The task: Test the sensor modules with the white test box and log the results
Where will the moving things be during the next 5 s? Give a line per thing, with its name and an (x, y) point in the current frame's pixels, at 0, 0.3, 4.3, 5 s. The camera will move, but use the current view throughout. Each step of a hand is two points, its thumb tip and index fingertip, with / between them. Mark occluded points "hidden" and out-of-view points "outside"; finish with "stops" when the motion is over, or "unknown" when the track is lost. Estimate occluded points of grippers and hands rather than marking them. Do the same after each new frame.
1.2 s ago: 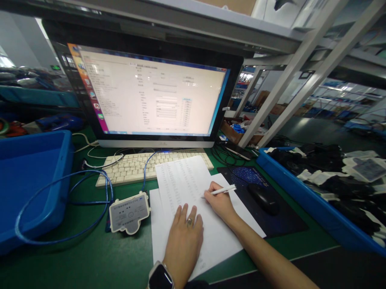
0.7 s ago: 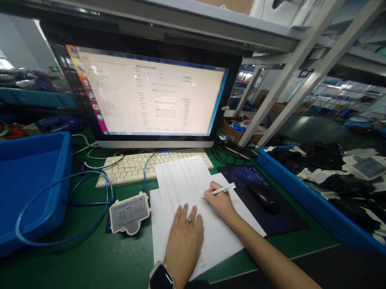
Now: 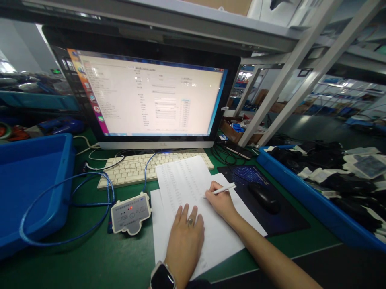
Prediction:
white pen: (221, 189) (237, 190) (230, 199) (230, 199)
white and black sensor module: hidden hidden (138, 221) (144, 213)
right hand: (208, 192)/(214, 196) (217, 185)/(218, 190) (152, 218)/(123, 212) (159, 255)/(150, 253)

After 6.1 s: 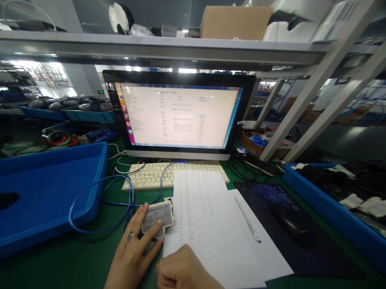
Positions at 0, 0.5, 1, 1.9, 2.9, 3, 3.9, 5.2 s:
left hand: (155, 237)/(161, 224) (155, 237)/(161, 223) (155, 238)/(160, 225) (155, 237)/(160, 225) (154, 237)/(161, 225) (155, 237)/(161, 226) (155, 238)/(160, 226) (131, 222)/(131, 214)
right hand: (166, 285)/(174, 286) (166, 283)/(175, 285) (162, 274)/(175, 285) (161, 276)/(175, 282) (166, 282)/(174, 283) (165, 281)/(175, 283) (161, 276)/(174, 284) (167, 271)/(175, 280)

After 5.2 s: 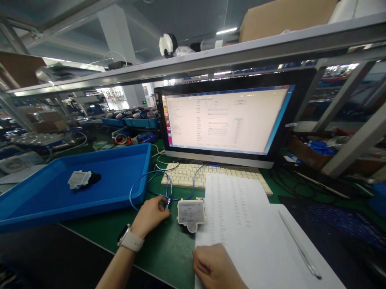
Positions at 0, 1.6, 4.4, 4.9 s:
white pen: (299, 245) (299, 245) (295, 232) (285, 214)
blue probe with cable: (165, 208) (183, 212) hidden (157, 228)
left hand: (169, 211)/(168, 204) (180, 215)/(186, 207) unknown

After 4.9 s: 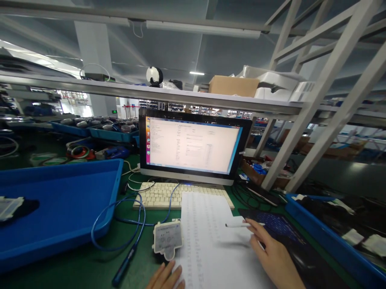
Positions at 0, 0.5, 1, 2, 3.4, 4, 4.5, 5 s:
white pen: (244, 225) (246, 251) (234, 241) (233, 244) (245, 245) (246, 243) (247, 242) (240, 241)
right hand: (251, 235)/(244, 223) (235, 236)/(228, 229) (216, 237)/(221, 244) (220, 242)/(227, 254) (225, 237)/(235, 252) unknown

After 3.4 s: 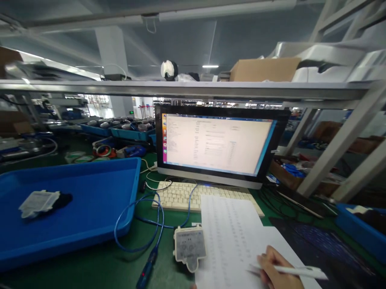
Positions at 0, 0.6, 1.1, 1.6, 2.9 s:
white pen: (291, 271) (292, 270) (293, 269) (283, 267) (282, 267)

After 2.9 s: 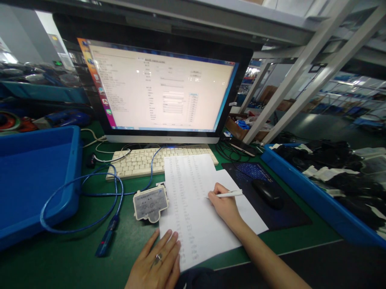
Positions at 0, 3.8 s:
left hand: (177, 256)/(183, 246) (168, 257)/(161, 212)
right hand: (212, 193)/(218, 199) (195, 255)/(161, 191)

